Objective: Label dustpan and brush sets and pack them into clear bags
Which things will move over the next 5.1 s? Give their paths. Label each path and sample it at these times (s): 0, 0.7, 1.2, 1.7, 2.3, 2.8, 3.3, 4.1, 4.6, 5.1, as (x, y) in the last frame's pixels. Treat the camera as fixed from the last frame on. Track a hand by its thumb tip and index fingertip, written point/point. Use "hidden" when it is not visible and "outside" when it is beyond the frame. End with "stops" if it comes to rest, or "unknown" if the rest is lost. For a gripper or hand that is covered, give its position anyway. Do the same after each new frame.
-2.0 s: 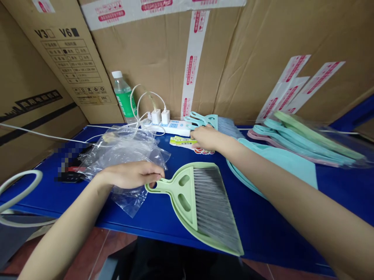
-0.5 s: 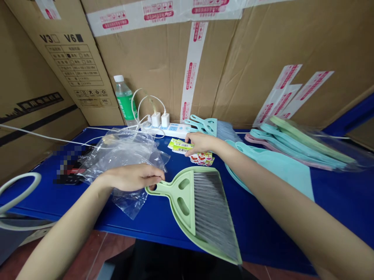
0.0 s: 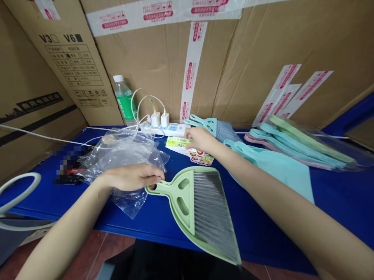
green dustpan and brush set: (196, 207) (197, 200) (200, 194) stops
yellow-green label card: (185, 146) (214, 165) (221, 185) (218, 192) (216, 196) (216, 194) (216, 197) (217, 196) stops
right hand: (181, 145)/(181, 139) (206, 156)/(195, 130) (211, 181)/(195, 167) (210, 196)/(196, 163) (208, 200)/(201, 170) (209, 196)/(201, 163) (210, 227)/(199, 171) (211, 223)/(199, 171) (210, 219)/(198, 172) (211, 209)/(197, 170)

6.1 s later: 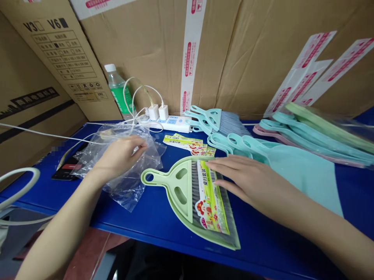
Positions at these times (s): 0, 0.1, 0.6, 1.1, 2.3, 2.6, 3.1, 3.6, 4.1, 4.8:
green dustpan and brush set: (193, 196) (193, 196) (193, 196) (193, 196) (193, 196) (193, 196) (193, 185) (199, 181) (203, 177) (217, 167)
yellow-green label card: (211, 198) (211, 198) (208, 198) (208, 198) (208, 198) (208, 198) (209, 185) (215, 181) (218, 175) (234, 166)
clear plastic bag: (122, 162) (122, 162) (122, 162) (121, 165) (128, 158) (123, 154) (123, 154) (123, 154) (126, 164) (139, 182)
left hand: (146, 150)/(145, 155) (140, 147)/(139, 152) (149, 154)/(142, 143) (135, 150)/(145, 141) (155, 160)/(155, 166) (165, 195)/(167, 172) (162, 183)/(157, 178) (164, 180)/(160, 177) (142, 155)/(155, 154) (148, 172)/(156, 187)
right hand: (211, 179)/(199, 167) (212, 176)/(203, 174) (202, 208)/(186, 188) (196, 253)/(171, 209) (209, 180)/(198, 160) (211, 178)/(200, 154) (213, 169)/(215, 136) (209, 167)/(206, 140) (213, 162)/(208, 138) (222, 154)/(220, 131)

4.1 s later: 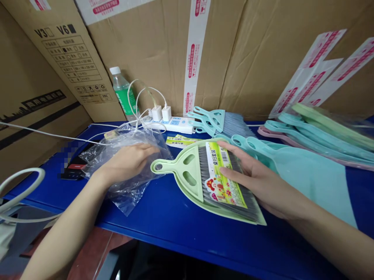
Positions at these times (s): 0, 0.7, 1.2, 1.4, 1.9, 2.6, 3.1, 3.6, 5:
green dustpan and brush set: (207, 179) (221, 169) (208, 176) (208, 175) (206, 176) (203, 180) stops
yellow-green label card: (222, 177) (238, 168) (221, 175) (221, 175) (219, 175) (217, 177) stops
clear plastic bag: (130, 165) (143, 183) (142, 179) (147, 182) (148, 184) (154, 186) (159, 186) (161, 179) (168, 179)
left hand: (145, 156)/(159, 155) (152, 173)/(160, 188) (158, 169)/(165, 177) (160, 172)/(168, 178) (164, 177)/(176, 177) (157, 155)/(164, 148) (138, 145)/(138, 146) (149, 150)/(156, 145) (118, 140)/(126, 142)
right hand: (217, 163)/(212, 140) (226, 155)/(224, 132) (217, 162)/(215, 141) (216, 162)/(214, 140) (214, 163)/(213, 140) (212, 164)/(210, 144) stops

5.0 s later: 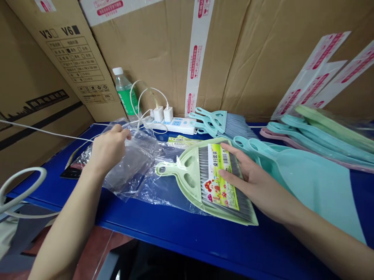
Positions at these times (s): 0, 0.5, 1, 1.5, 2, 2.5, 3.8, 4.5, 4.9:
green dustpan and brush set: (206, 178) (203, 177) (202, 176) (200, 177) (199, 180) (190, 181) (177, 184) stops
yellow-green label card: (219, 177) (218, 176) (217, 176) (215, 176) (214, 178) (210, 180) (192, 187) stops
clear plastic bag: (171, 179) (167, 176) (169, 178) (168, 177) (171, 182) (175, 184) (183, 190) stops
left hand: (121, 139)/(129, 141) (148, 153)/(150, 157) (154, 165)/(153, 158) (156, 175)/(157, 154) (157, 166)/(151, 158) (151, 165)/(149, 162) (142, 156)/(140, 162) (153, 175)/(157, 167) (152, 174)/(156, 169)
right hand: (215, 165)/(214, 144) (215, 164)/(214, 145) (214, 163)/(215, 144) (211, 164)/(213, 145) (212, 165)/(214, 143) (211, 169)/(212, 144) (214, 179)/(200, 165) (211, 183)/(204, 171) (213, 184)/(206, 172)

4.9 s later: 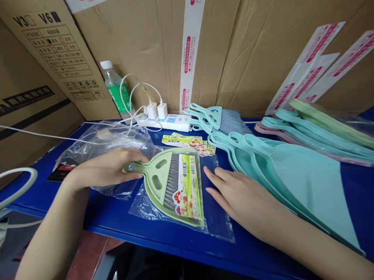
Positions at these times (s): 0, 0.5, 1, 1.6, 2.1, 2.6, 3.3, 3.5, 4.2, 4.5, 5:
left hand: (145, 175)/(149, 169) (147, 172)/(154, 166) (147, 174)/(154, 166) (143, 173)/(151, 167) (143, 172)/(151, 167) (144, 173)/(151, 167) (144, 173)/(151, 166) (144, 173)/(151, 166) (143, 173)/(150, 165) (144, 174)/(152, 161) (145, 165)/(161, 163)
right hand: (208, 183)/(201, 170) (208, 185)/(195, 168) (201, 185)/(195, 167) (199, 186)/(196, 166) (201, 185)/(194, 165) (202, 184)/(193, 168) (198, 187)/(188, 171) (200, 185)/(189, 168) (219, 186)/(199, 169) (213, 187)/(199, 171) (214, 182)/(202, 169)

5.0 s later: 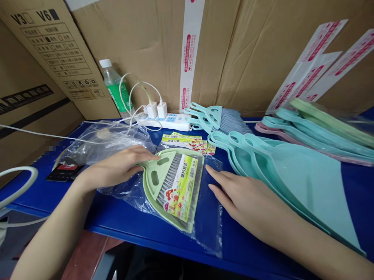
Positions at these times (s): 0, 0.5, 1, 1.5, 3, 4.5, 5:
green dustpan and brush set: (171, 185) (171, 184) (171, 179) (174, 175) (176, 167) stops
yellow-green label card: (182, 188) (178, 189) (175, 185) (176, 184) (181, 180) stops
clear plastic bag: (177, 194) (177, 195) (177, 193) (178, 192) (178, 186) stops
left hand: (144, 164)/(160, 163) (145, 159)/(163, 162) (145, 151)/(151, 141) (151, 150)/(157, 145) (168, 188)/(179, 191) (175, 185)/(175, 192) (179, 194)/(171, 200)
right hand: (213, 181)/(202, 169) (213, 184)/(205, 172) (214, 191)/(209, 181) (214, 192)/(219, 202) (214, 182)/(210, 196) (207, 184)/(202, 193) (207, 185)/(202, 194)

